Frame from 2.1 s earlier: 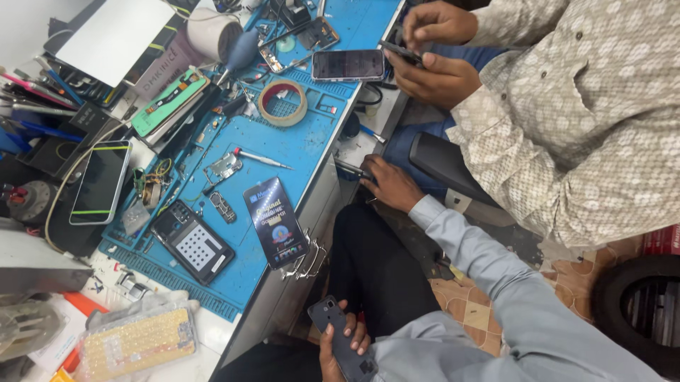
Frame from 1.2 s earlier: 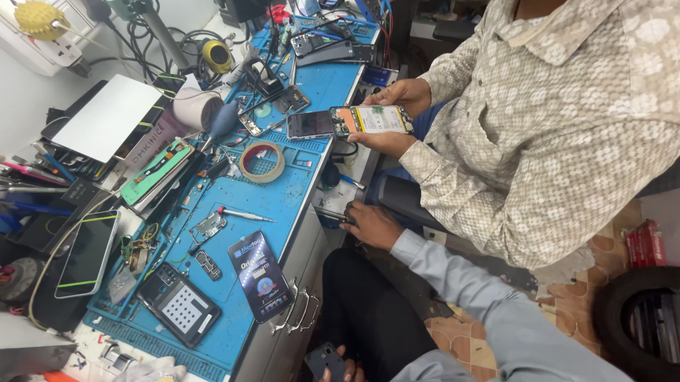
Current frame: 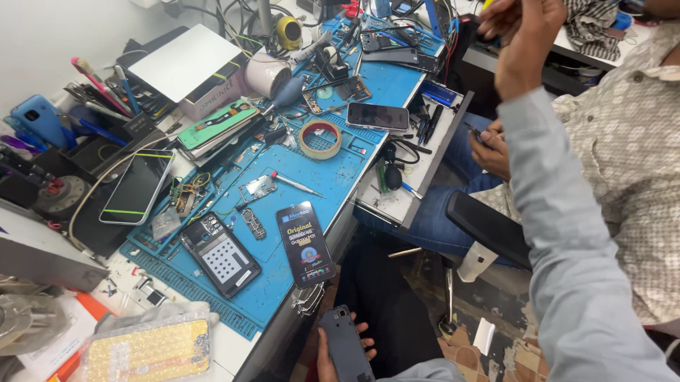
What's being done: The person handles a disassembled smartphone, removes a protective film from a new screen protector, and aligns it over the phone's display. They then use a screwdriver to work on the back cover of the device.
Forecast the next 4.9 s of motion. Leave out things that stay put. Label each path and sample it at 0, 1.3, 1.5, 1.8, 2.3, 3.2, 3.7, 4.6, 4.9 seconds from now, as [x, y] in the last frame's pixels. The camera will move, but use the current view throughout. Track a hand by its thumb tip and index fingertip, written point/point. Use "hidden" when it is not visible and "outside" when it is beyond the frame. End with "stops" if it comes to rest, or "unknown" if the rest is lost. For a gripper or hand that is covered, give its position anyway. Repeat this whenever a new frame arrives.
dark gray phone back cover: [345, 345] [332, 329] [334, 329] [335, 328] [338, 337] [338, 340] [334, 343] [272, 378] [248, 381]
blue electric screwdriver tool: hidden outside outside outside outside outside [615, 79] [368, 335] [352, 381]
left hand: [316, 327]/[350, 310] [310, 317]/[348, 294] [308, 318]/[350, 296] [309, 319]/[353, 298] [309, 326]/[351, 306] [308, 332]/[349, 311] [303, 339]/[340, 313] outside/[247, 336] outside/[222, 341]
right hand: outside/[501, 9] [415, 146]/[406, 145] [520, 9]/[510, 15] [545, 11]/[543, 21] [534, 47]/[554, 44] [549, 42]/[583, 38] [510, 64]/[566, 18] [368, 324]/[344, 316] outside/[336, 369]

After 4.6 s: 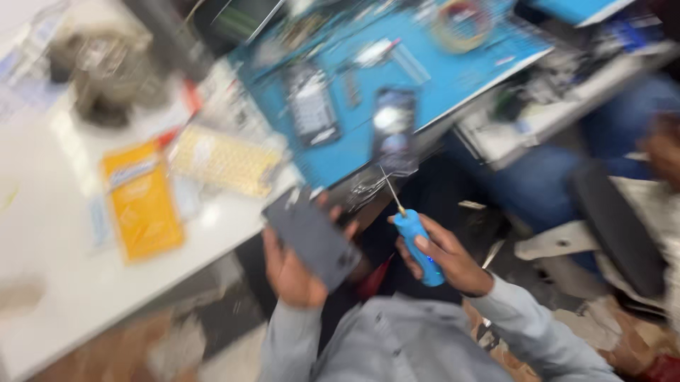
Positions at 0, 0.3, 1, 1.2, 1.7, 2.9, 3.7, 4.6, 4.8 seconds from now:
dark gray phone back cover: [311, 238] [293, 228] [266, 239] [266, 241] [268, 243] [255, 241] [247, 252] [265, 248] [269, 245]
blue electric screwdriver tool: [418, 245] [378, 277] [365, 291] [364, 291] [361, 291] [343, 288] [353, 290] stops
left hand: [265, 229]/[304, 195] [244, 221]/[284, 185] [213, 262]/[237, 199] [212, 270]/[240, 201] [216, 268]/[250, 202] [203, 259]/[244, 199] [192, 286]/[223, 213] [213, 281]/[245, 208] [214, 275]/[249, 204]
right hand: [418, 239]/[395, 222] [377, 295]/[367, 261] [360, 309]/[348, 276] [361, 309]/[348, 276] [357, 308]/[341, 273] [352, 302]/[334, 259] [355, 304]/[334, 269] [353, 300]/[333, 263] [354, 298]/[335, 267]

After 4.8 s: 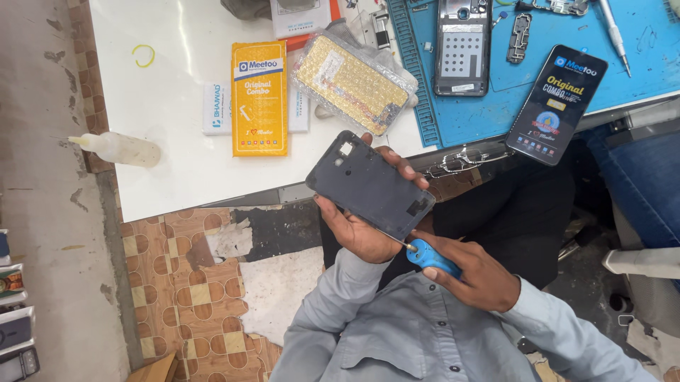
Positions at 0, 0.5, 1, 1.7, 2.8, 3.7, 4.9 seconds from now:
dark gray phone back cover: [371, 188] [377, 190] [380, 192] [382, 192] [387, 191] [387, 192] [401, 199]
blue electric screwdriver tool: [429, 257] [432, 254] [430, 254] [432, 253] [448, 241] stops
left hand: [311, 198]/[365, 139] [319, 201]/[373, 143] [326, 206]/[378, 147] [327, 200]/[385, 146] [346, 169]/[397, 139] [344, 169]/[392, 139] [365, 170]/[413, 152]
right hand: [426, 270]/[414, 231] [429, 269]/[418, 232] [426, 268]/[414, 233] [429, 266]/[418, 232] [445, 259]/[440, 209] [446, 263]/[438, 214] [450, 260]/[442, 210]

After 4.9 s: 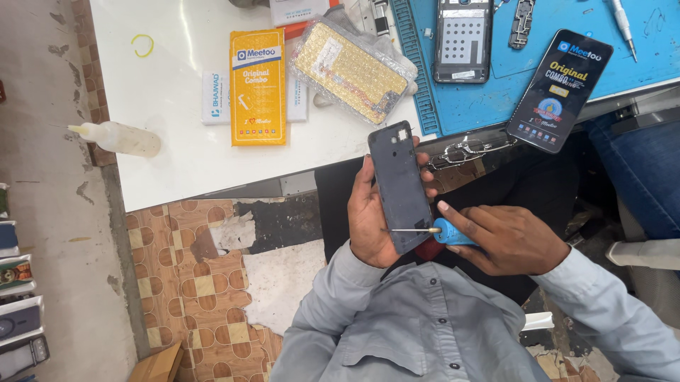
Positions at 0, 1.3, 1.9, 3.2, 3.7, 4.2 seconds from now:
dark gray phone back cover: [401, 188] [406, 193] [406, 196] [364, 178] [407, 192] [442, 184]
blue electric screwdriver tool: [452, 232] [454, 215] [454, 222] [443, 252] [477, 230] [464, 226]
left hand: [365, 159]/[413, 140] [369, 164]/[417, 149] [372, 166]/[419, 145] [310, 167]/[359, 133] [366, 157]/[429, 153] [431, 219]/[425, 181]
right hand: [451, 250]/[442, 200] [452, 233]/[446, 185] [454, 241]/[442, 192] [446, 268]/[436, 220] [455, 241]/[460, 210] [444, 220]/[456, 199]

